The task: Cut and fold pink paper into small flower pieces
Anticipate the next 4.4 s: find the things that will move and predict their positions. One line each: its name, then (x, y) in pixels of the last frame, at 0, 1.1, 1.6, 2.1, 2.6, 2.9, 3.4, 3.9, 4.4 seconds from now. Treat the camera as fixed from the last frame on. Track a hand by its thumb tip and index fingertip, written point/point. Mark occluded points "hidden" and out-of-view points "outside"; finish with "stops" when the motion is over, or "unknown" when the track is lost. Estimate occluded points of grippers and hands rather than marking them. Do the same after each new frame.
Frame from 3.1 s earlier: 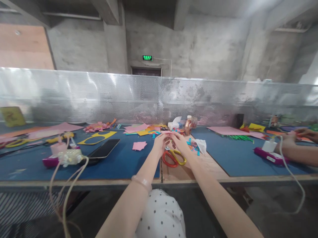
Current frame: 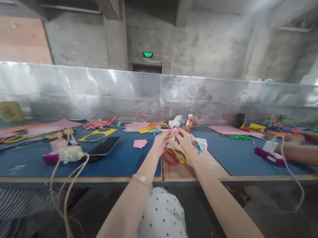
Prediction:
right hand: (175, 132)/(175, 135) (175, 133)/(175, 135) (174, 134)/(174, 132) (174, 135)/(172, 133) (173, 135)/(171, 135) (173, 136)/(170, 136) (174, 138)/(169, 136) (174, 140)/(168, 137) (176, 134)/(174, 132)

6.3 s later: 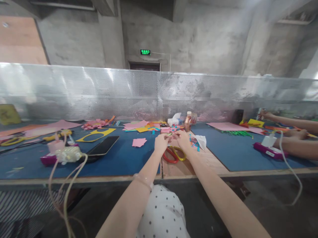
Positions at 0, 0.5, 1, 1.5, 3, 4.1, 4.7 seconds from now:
left hand: (171, 137)/(172, 138) (168, 135)/(169, 137) (169, 134)/(170, 135) (170, 131)/(169, 132) stops

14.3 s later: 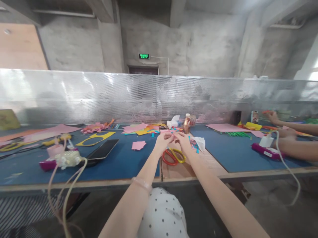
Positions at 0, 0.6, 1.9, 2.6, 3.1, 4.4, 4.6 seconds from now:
small pink paper piece: (171, 135) (171, 135) (170, 136) (168, 136) (168, 135) (165, 134) (165, 134)
left hand: (175, 135)/(173, 134) (175, 137)/(168, 132) (172, 138)/(167, 134) (170, 137)/(170, 137) (168, 134)/(169, 135) stops
right hand: (175, 132)/(173, 134) (172, 134)/(172, 137) (172, 136)/(171, 138) (172, 138)/(172, 142) (171, 135)/(170, 138) (170, 138)/(167, 135) (170, 137)/(167, 136)

